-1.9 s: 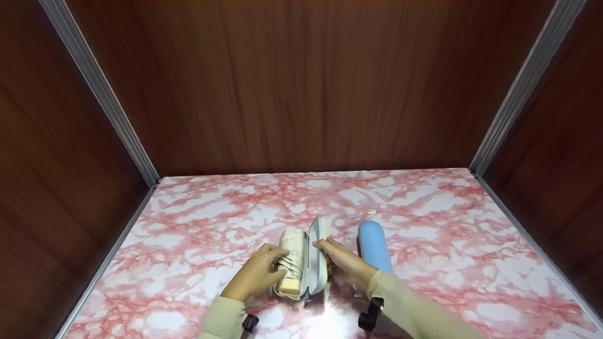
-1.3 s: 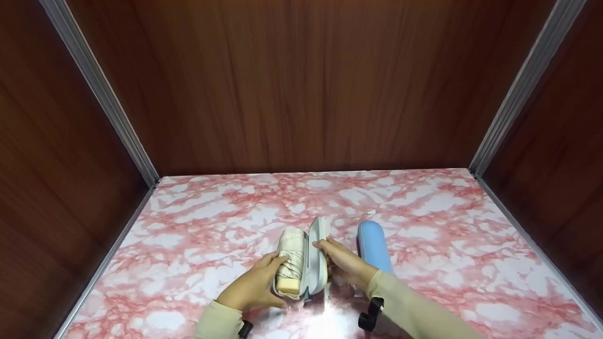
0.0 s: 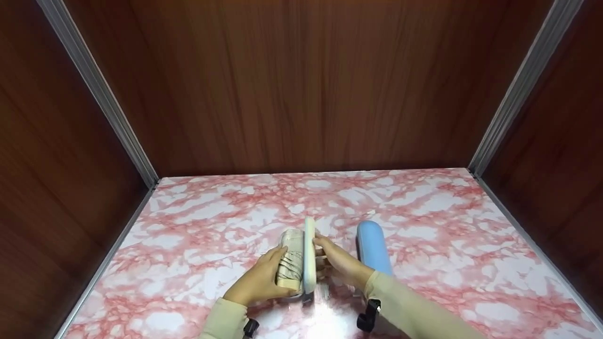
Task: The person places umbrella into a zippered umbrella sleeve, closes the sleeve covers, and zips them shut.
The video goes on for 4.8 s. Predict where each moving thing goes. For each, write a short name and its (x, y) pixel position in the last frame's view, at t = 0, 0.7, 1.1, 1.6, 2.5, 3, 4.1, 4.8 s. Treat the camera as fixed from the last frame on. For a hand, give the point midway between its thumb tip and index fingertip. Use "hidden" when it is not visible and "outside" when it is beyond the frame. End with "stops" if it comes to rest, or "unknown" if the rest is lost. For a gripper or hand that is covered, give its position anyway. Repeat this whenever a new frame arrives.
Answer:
left hand: (296, 265) (293, 261) (290, 263) (288, 249) (291, 246) stops
right hand: (313, 236) (302, 247) (300, 253) (298, 256) (306, 257) (314, 243) (313, 239) (320, 234)

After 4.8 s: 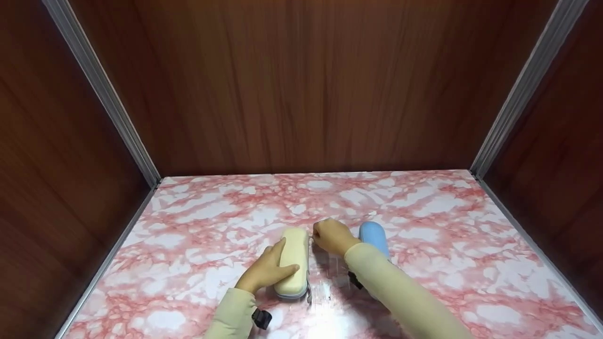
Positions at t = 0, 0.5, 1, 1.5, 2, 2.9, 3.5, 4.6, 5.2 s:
right hand: (321, 234) (320, 231) (319, 231) (318, 227) (317, 226) (311, 222) (308, 222) (305, 221) (299, 220)

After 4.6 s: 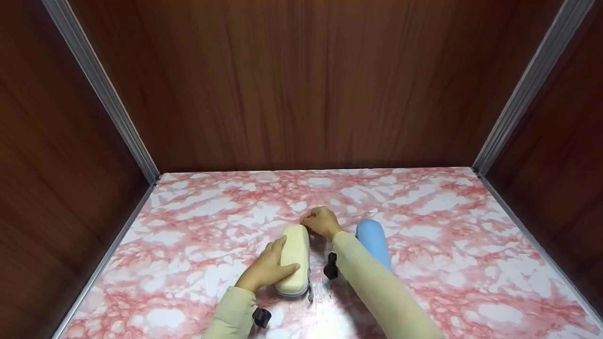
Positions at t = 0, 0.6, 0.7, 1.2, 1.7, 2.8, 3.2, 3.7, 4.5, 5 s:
left hand: (296, 246) (296, 246) (296, 246) (296, 246) (296, 246) (296, 247) (294, 247) (290, 248) (290, 230) (298, 221)
right hand: (306, 219) (299, 217) (299, 218) (297, 217) (297, 216) (308, 237) (305, 236) stops

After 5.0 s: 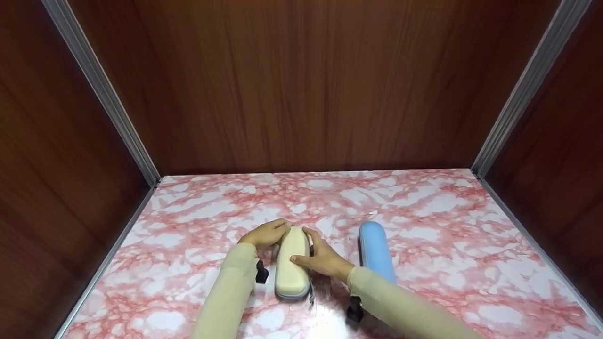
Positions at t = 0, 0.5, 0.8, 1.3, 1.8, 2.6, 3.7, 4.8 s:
left hand: (298, 223) (301, 224) (301, 223) (296, 226) (294, 223) (292, 223) (288, 227) (286, 232)

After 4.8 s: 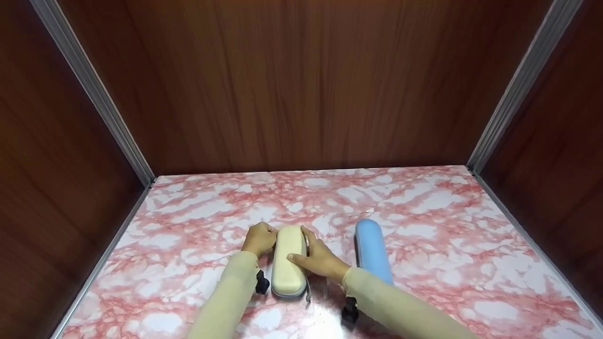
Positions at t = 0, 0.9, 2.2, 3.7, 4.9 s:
left hand: (283, 232) (278, 239) (279, 240) (278, 246) (276, 255)

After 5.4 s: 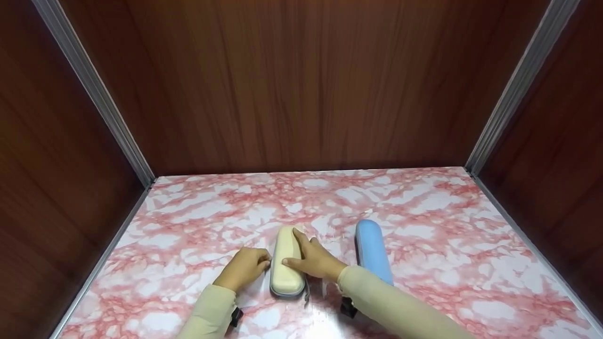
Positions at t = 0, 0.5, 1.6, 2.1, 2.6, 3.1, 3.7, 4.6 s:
left hand: (275, 261) (275, 265) (274, 276) (273, 278) (274, 277) (273, 277) (273, 282) (271, 286)

